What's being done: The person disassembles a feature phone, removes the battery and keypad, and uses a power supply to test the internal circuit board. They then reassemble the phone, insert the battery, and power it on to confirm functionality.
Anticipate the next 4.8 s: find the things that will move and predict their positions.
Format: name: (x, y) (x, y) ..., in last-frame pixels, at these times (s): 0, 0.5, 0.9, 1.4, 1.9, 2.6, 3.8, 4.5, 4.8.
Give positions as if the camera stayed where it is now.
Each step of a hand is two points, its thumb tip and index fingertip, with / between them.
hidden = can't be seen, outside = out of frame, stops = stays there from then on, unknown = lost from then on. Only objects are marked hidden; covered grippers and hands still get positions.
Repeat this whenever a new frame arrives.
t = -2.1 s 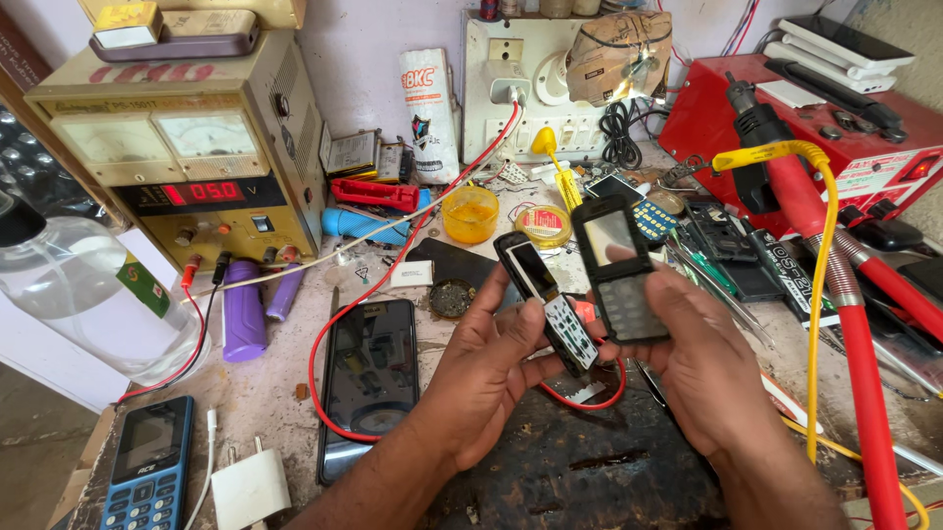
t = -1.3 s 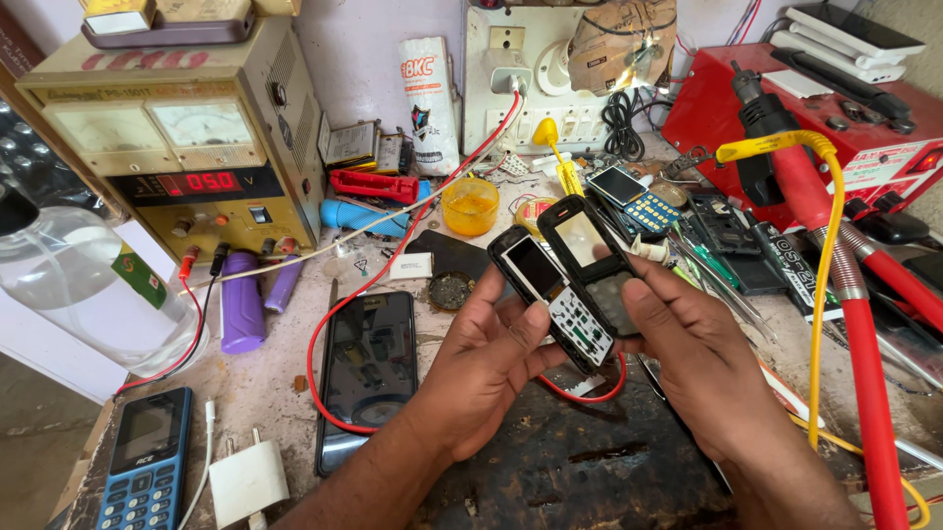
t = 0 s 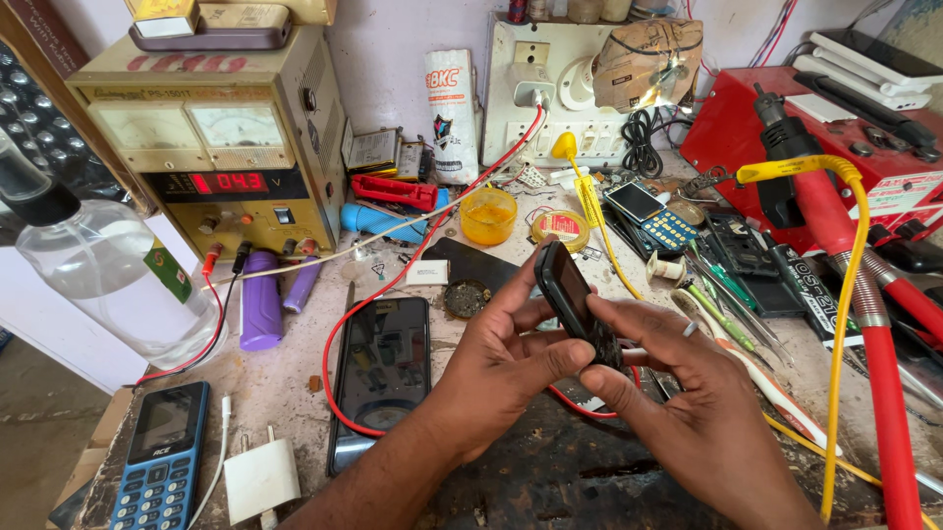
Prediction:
black feature phone body: (572, 311) (570, 329) (595, 348) (599, 351) (602, 348) (566, 332) (602, 336) (603, 337) (590, 342)
left hand: (581, 353)/(562, 250) (571, 339)/(575, 316) (589, 372)/(594, 340) (594, 368)/(592, 326) (599, 370)/(606, 324) (544, 302)/(557, 276) (578, 350)/(590, 302) (589, 369)/(589, 311) (587, 365)/(585, 318)
right hand: (591, 384)/(596, 303) (599, 345)/(609, 291) (612, 362)/(612, 320) (598, 367)/(598, 325) (628, 371)/(630, 330) (607, 352)/(587, 312) (606, 353)/(618, 308) (628, 361)/(638, 300) (613, 348)/(611, 317)

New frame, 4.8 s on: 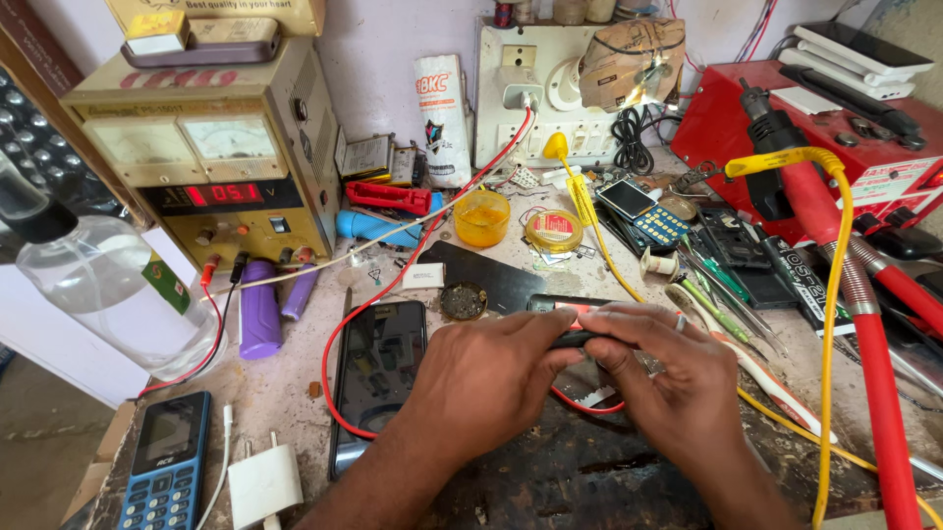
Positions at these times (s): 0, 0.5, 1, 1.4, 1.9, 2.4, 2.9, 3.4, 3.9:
black feature phone body: (575, 340) (551, 348) (491, 284) (463, 303) (491, 295) (476, 287) (494, 293) (486, 296) (496, 300)
green precision screwdriver: (713, 309) (713, 309) (713, 309) (713, 309) (713, 309) (708, 296) (712, 275) (629, 294) (620, 298)
left hand: (572, 363)/(569, 316) (555, 350)/(557, 308) (479, 263)/(472, 255) (453, 266)/(461, 259) (496, 281)/(494, 245) (484, 276)/(478, 238) (512, 303)/(500, 250) (499, 303)/(490, 260) (514, 314)/(501, 261)
right hand: (597, 345)/(595, 315) (579, 344)/(580, 321) (626, 347)/(644, 307) (546, 386)/(543, 357) (610, 374)/(620, 349) (709, 296)/(710, 285) (724, 288)/(717, 265) (606, 310)/(606, 299) (609, 318)/(620, 307)

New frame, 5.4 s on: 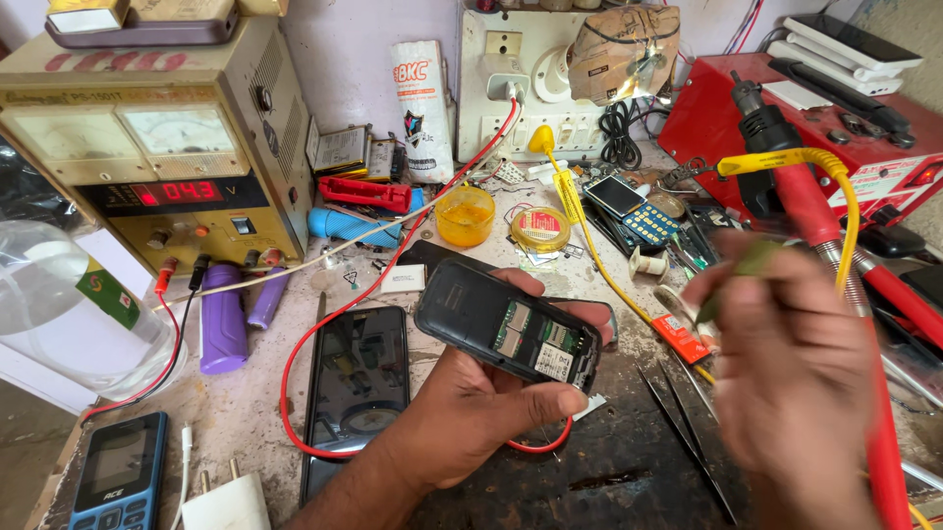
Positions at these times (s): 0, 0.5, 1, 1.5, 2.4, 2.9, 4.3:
black feature phone body: (507, 330) (506, 336) (510, 335) (500, 332) (493, 329) (504, 320) (548, 362)
green precision screwdriver: (732, 283) (728, 332) (710, 343) (675, 310) (658, 285) (655, 273) (575, 305)
left hand: (571, 404)/(542, 298) (574, 404)/(542, 304) (576, 406)/(547, 309) (563, 395)/(533, 309) (556, 389)/(525, 303) (561, 385)/(571, 322) (545, 348)/(545, 299)
right hand: (742, 288)/(740, 254) (710, 336)/(861, 322) (685, 343)/(802, 331) (633, 329)/(743, 279) (636, 325)/(741, 260) (611, 313)/(714, 235) (562, 323)/(560, 307)

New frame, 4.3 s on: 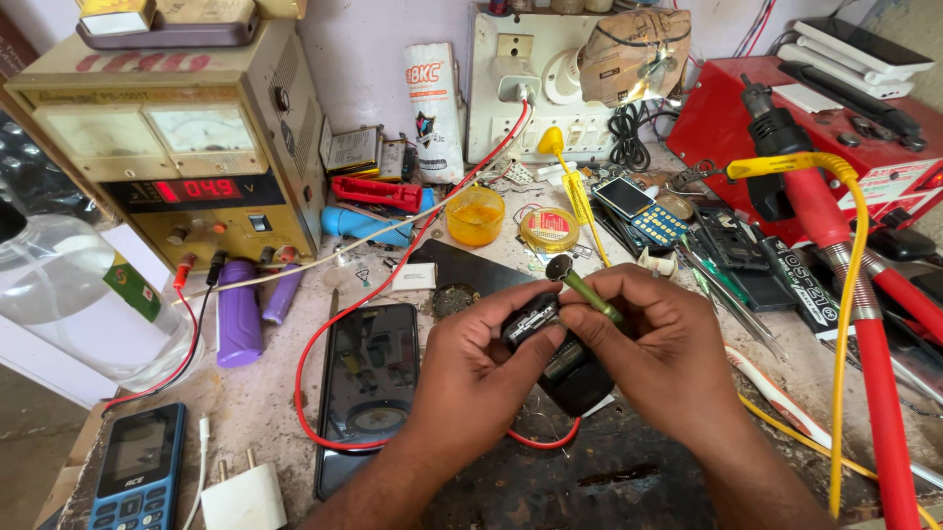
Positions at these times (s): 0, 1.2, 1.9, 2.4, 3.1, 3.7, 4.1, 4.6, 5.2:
black feature phone body: (560, 353) (583, 390) (579, 401) (574, 395) (568, 388) (560, 384) (561, 360) (498, 287) (493, 291)
green precision screwdriver: (589, 294) (608, 298) (651, 291) (614, 307) (609, 288) (601, 304) (624, 246) (604, 307) (629, 264)
left hand: (558, 339)/(557, 292) (566, 353)/(570, 316) (565, 353)/(568, 330) (561, 352)/(567, 320) (557, 347)/(566, 328) (553, 345)/(559, 320) (548, 326)/(545, 309) (494, 295)/(473, 265) (507, 297)/(493, 270)
right hand: (574, 315)/(572, 300) (581, 333)/(599, 324) (632, 313)/(740, 258) (629, 332)/(676, 285) (607, 324)/(675, 268) (585, 333)/(672, 290) (591, 280)/(679, 206) (596, 330)/(604, 319) (603, 278)/(600, 290)

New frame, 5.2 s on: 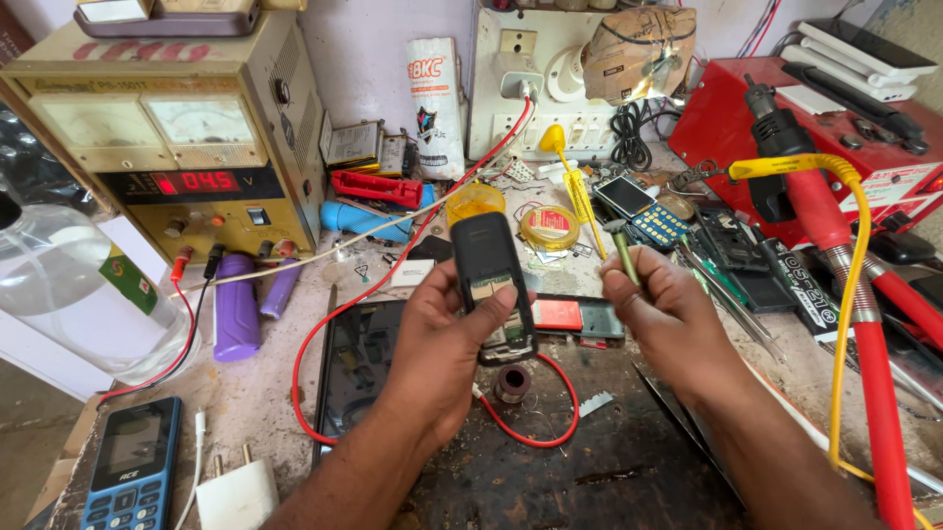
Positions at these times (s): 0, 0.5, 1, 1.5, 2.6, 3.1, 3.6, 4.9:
black feature phone body: (492, 287) (503, 298) (500, 307) (492, 311) (501, 321) (497, 322) (498, 330) (511, 331)
green precision screwdriver: (628, 262) (569, 272) (563, 286) (641, 245) (587, 277) (583, 286) (572, 289) (653, 237)
left hand: (506, 292)/(492, 266) (529, 306)/(518, 273) (517, 314)/(515, 281) (506, 314)/(506, 263) (517, 321)/(526, 281) (511, 323)/(520, 279) (515, 327)/(523, 283) (525, 338)/(516, 294)
right hand: (602, 276)/(598, 288) (552, 287)/(536, 289) (538, 298)/(533, 285) (625, 262)/(620, 227) (582, 299)/(660, 251) (555, 313)/(639, 268) (555, 310)/(632, 261) (620, 271)/(696, 199)

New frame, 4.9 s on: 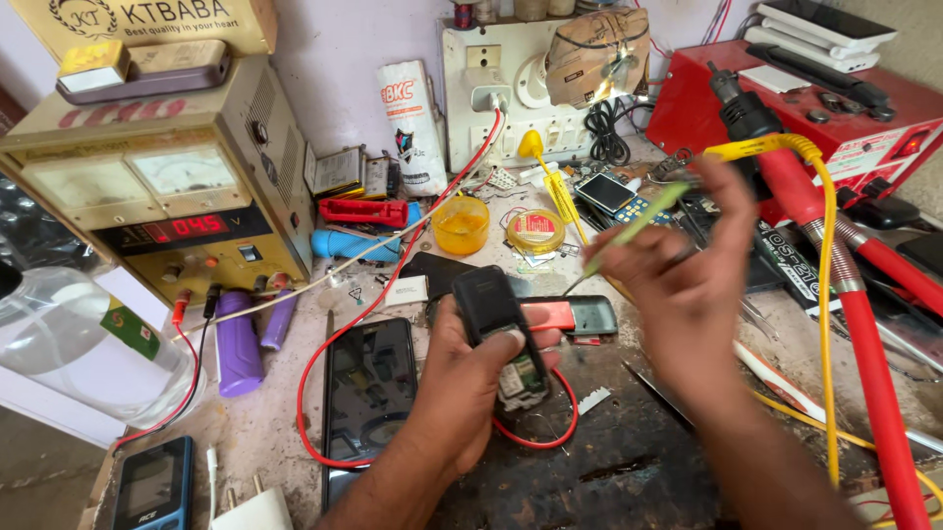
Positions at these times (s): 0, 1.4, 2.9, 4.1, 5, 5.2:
black feature phone body: (501, 336) (518, 342) (523, 342) (527, 344) (511, 339) (516, 339)
green precision screwdriver: (631, 231) (549, 296) (579, 279) (560, 296) (540, 303) (561, 294)
left hand: (515, 341)/(504, 299) (532, 338)/(530, 311) (530, 334)/(536, 307) (523, 340)/(523, 289) (521, 331)/(524, 298) (520, 333)/(526, 303)
right hand: (602, 267)/(668, 190) (547, 308)/(540, 291) (567, 302)/(630, 249) (531, 322)/(575, 278) (537, 319)/(574, 282) (536, 315)/(587, 281)

